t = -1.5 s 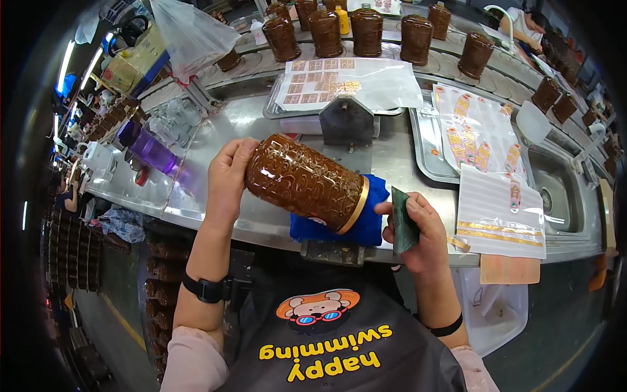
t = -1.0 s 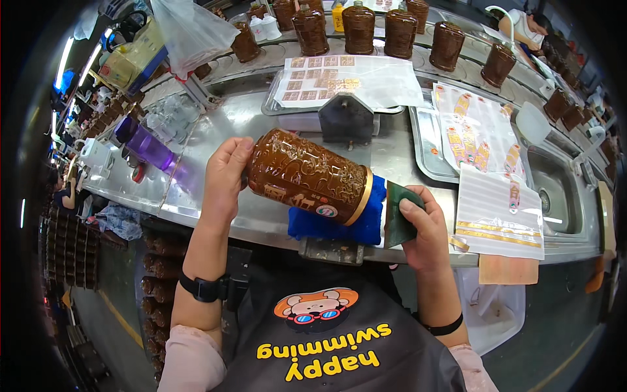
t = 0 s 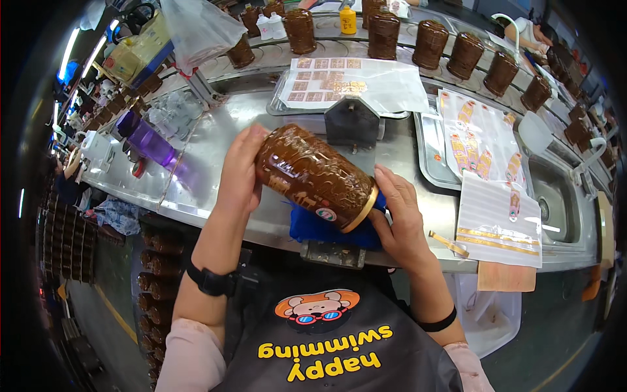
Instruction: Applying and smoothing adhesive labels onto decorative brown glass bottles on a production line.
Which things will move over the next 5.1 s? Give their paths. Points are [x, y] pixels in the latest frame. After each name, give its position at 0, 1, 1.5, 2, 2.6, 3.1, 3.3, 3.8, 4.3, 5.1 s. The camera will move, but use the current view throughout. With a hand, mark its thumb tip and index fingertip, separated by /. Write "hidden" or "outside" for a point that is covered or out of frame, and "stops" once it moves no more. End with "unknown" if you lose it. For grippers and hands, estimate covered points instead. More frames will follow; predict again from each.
brown glass bottle with gold base band: [316, 177] [352, 171] [353, 176] [348, 173] [349, 164] [345, 161] stops
green scraper with black handle: hidden hidden hidden hidden hidden [385, 221] [386, 220] [402, 228] [406, 224] [407, 232]
left hand: [256, 121]/[272, 131] [345, 110]/[356, 122] [346, 112]/[358, 124] [337, 110]/[352, 122] [305, 148]/[307, 131] [331, 230]/[345, 226] [316, 224]/[324, 219] [344, 213]/[330, 164] [332, 232]/[339, 233] [331, 236]/[337, 236]
right hand: [374, 212]/[377, 174] [363, 226]/[384, 201] [359, 236]/[381, 209] [354, 233]/[375, 207] [357, 220]/[378, 195] [360, 221]/[377, 195] [361, 221]/[377, 195] [374, 229]/[394, 197] [395, 220]/[401, 200] [395, 226]/[401, 207]

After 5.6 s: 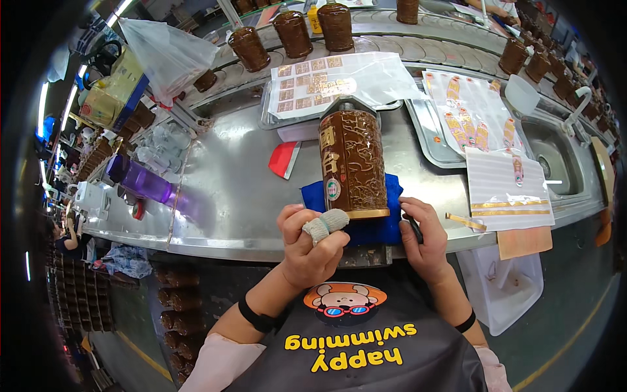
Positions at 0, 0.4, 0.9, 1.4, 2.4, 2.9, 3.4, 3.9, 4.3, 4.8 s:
left hand: [340, 239]/[343, 238] [362, 232]/[369, 231] [336, 234]/[336, 230] [336, 231]/[328, 224] [338, 231]/[327, 224] [346, 222]/[329, 210] [341, 224]/[331, 213] [363, 241]/[374, 243] [350, 216]/[341, 174] [346, 220]/[318, 181]

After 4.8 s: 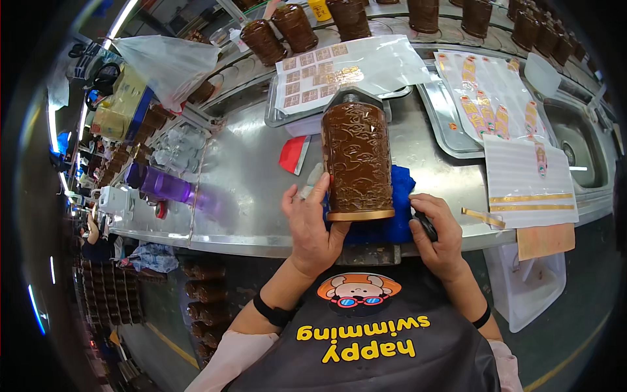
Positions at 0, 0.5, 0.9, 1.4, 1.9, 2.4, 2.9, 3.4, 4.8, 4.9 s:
green scraper with black handle: [424, 224] [424, 224] [425, 225] [435, 219] [431, 221] [430, 224] [434, 222] [415, 220] [442, 216] [442, 217]
left hand: [354, 218]/[324, 178] [359, 218]/[331, 178] [358, 220]/[329, 180] [350, 219]/[326, 183] [357, 217]/[327, 178] [355, 222]/[363, 205] [356, 225]/[366, 207] [359, 222]/[371, 209] [321, 226]/[313, 189] [341, 227]/[339, 186]
right hand: [412, 221]/[415, 203] [411, 223]/[415, 203] [413, 222]/[416, 204] [425, 219]/[429, 201] [427, 217]/[433, 207] [425, 219]/[430, 211] [430, 216]/[435, 205] [406, 209]/[413, 198] [438, 204]/[431, 197] [438, 202]/[428, 195]

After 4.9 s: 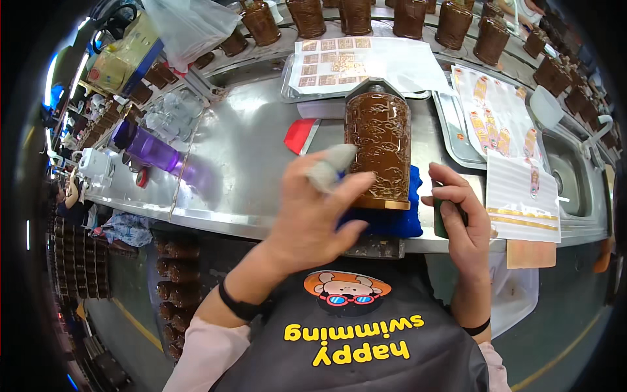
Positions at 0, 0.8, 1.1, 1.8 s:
brown glass bottle with gold base band: [378, 149] [343, 129] [338, 136] [352, 145]
green scraper with black handle: [447, 216] [372, 248] [415, 240] [439, 235]
short gold label strip: [331, 203] [344, 217] [344, 221] [398, 211]
left hand: [344, 217]/[351, 173] [291, 148]/[313, 129] [292, 162]/[316, 140] [316, 187]/[323, 164]
right hand: [444, 201]/[435, 194] [358, 225]/[346, 221] [399, 218]/[394, 222] [431, 226]/[430, 232]

